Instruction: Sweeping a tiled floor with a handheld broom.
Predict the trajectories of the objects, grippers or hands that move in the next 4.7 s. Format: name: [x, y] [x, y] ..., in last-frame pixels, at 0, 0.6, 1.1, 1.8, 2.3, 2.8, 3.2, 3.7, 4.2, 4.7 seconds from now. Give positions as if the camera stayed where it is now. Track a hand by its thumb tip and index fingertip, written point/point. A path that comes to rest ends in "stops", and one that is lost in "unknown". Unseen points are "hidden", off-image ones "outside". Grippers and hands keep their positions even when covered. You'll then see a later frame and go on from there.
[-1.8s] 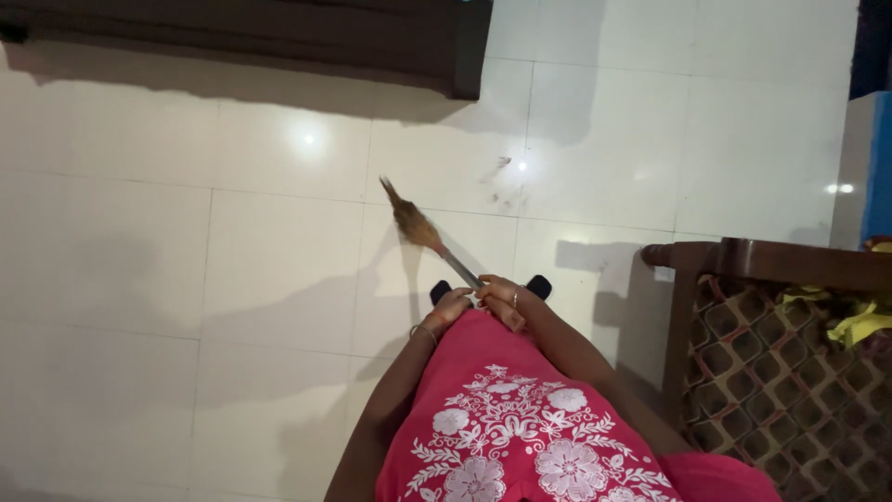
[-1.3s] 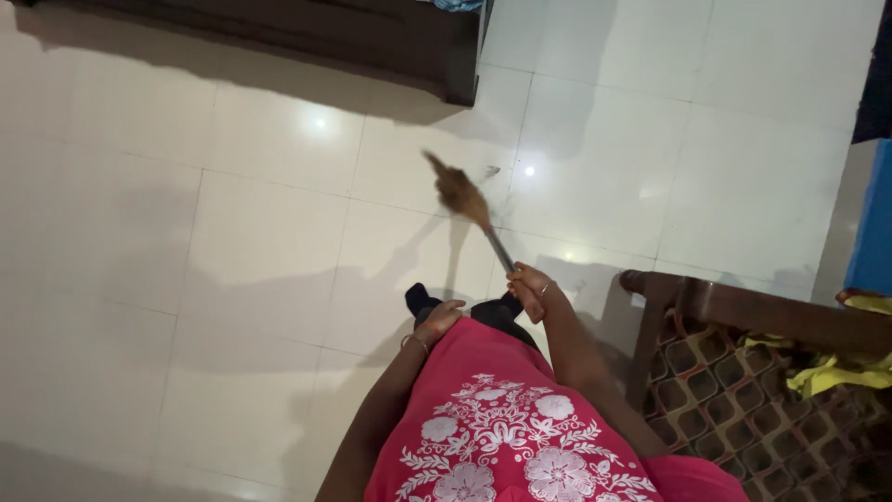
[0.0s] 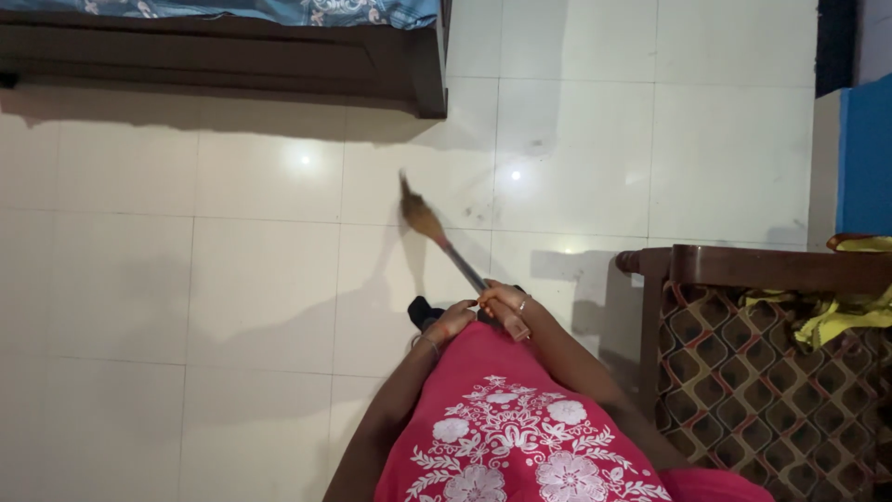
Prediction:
grass broom with grey handle: [447, 247] [480, 256] [567, 204] [499, 242] [466, 288] [464, 295] [500, 294] [551, 246] [511, 302] [565, 298]
left hand: [475, 314]/[480, 303] [474, 313]/[477, 305] [491, 310]/[494, 301] [502, 326]/[503, 316] [491, 335]/[497, 327] [489, 358]/[494, 352] [487, 352]/[491, 339] [507, 358]/[510, 354] [513, 360]/[514, 360] [515, 358]/[514, 353]
right hand: [480, 297]/[478, 283] [505, 304]/[507, 286] [556, 259]/[571, 243] [525, 303]/[528, 279] [494, 332]/[487, 315] [492, 340]/[489, 329] [538, 337]/[533, 327] [564, 314]/[564, 297] [558, 362]/[553, 349] [603, 348]/[596, 337]

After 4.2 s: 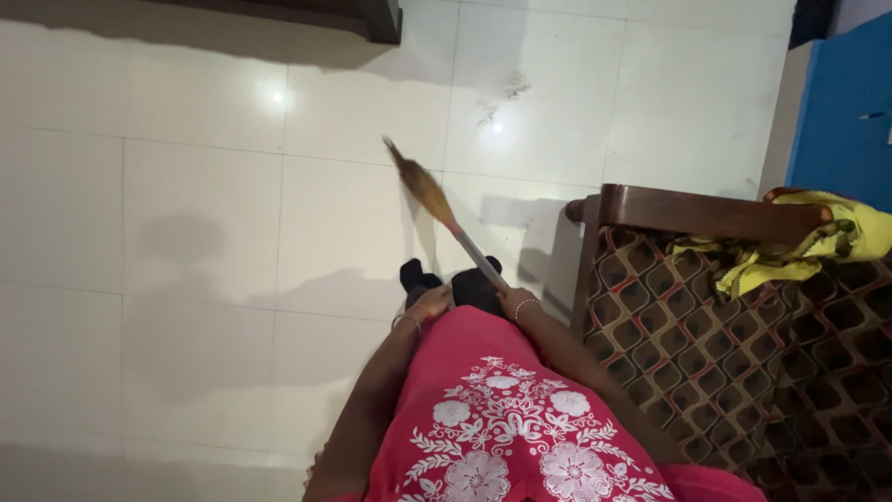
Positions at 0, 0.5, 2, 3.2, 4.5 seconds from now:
grass broom with grey handle: [457, 231] [513, 231] [503, 172] [451, 139] [525, 58]
left hand: [454, 291]/[456, 292] [456, 289]/[457, 285] [426, 251]/[430, 242] [378, 228]/[384, 225] [396, 139]/[401, 136]
right hand: [499, 294]/[496, 282] [545, 282]/[541, 271] [521, 245]/[521, 231] [460, 192]/[464, 181] [506, 111]/[512, 110]

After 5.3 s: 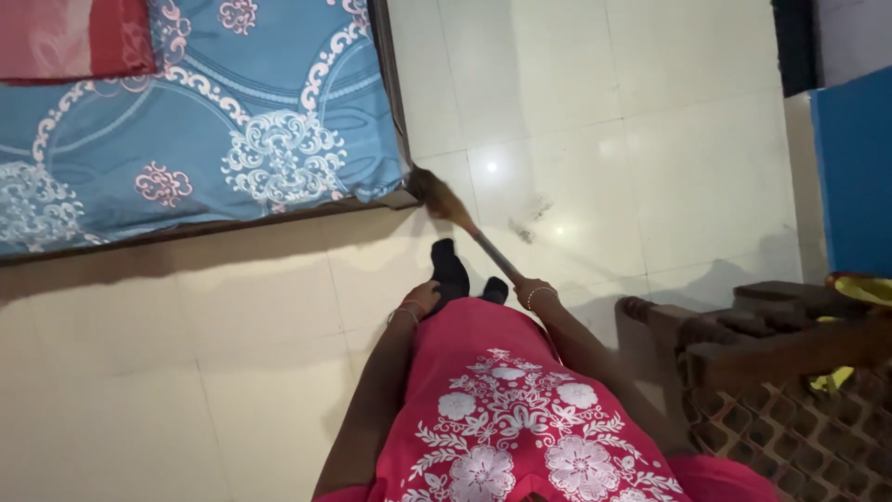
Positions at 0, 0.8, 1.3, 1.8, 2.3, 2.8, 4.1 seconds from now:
grass broom with grey handle: [474, 231] [541, 166] [458, 183] [523, 146] [507, 110] [469, 126] [449, 73]
left hand: [440, 292]/[439, 281] [412, 248]/[408, 233] [409, 221]/[405, 201] [415, 206]/[410, 193] [416, 191]/[407, 180] [419, 181]/[408, 168] [406, 96]/[396, 83]
right hand: [516, 287]/[517, 277] [534, 232]/[543, 217] [494, 238]/[494, 223] [537, 200]/[538, 208] [539, 190]/[538, 173] [512, 171]/[511, 166] [491, 120]/[499, 125]

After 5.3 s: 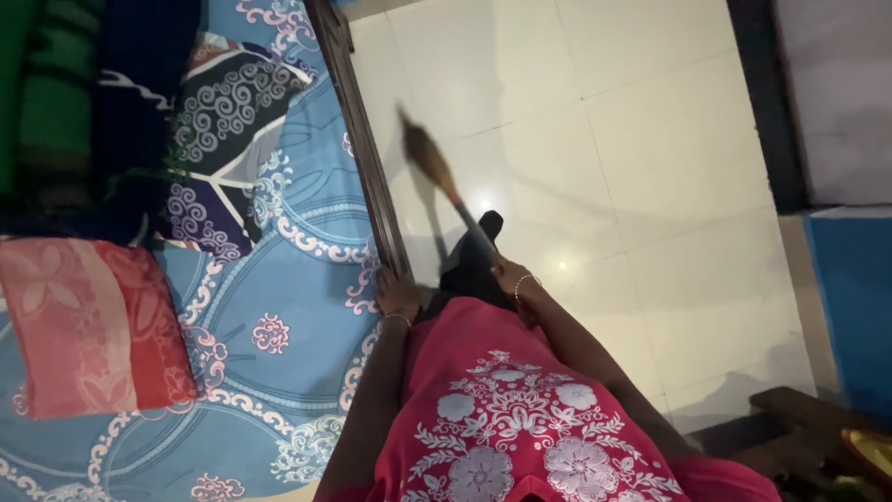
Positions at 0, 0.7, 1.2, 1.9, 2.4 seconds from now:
grass broom with grey handle: [461, 209] [505, 178] [520, 136] [475, 133] [488, 78]
left hand: [418, 286]/[404, 269] [425, 252]/[414, 240] [438, 236]/[427, 224] [442, 208]/[432, 198] [437, 191]/[429, 183]
right hand: [494, 267]/[493, 248] [530, 233]/[530, 223] [514, 205]/[525, 188] [506, 180]/[499, 173] [492, 144]/[499, 131]

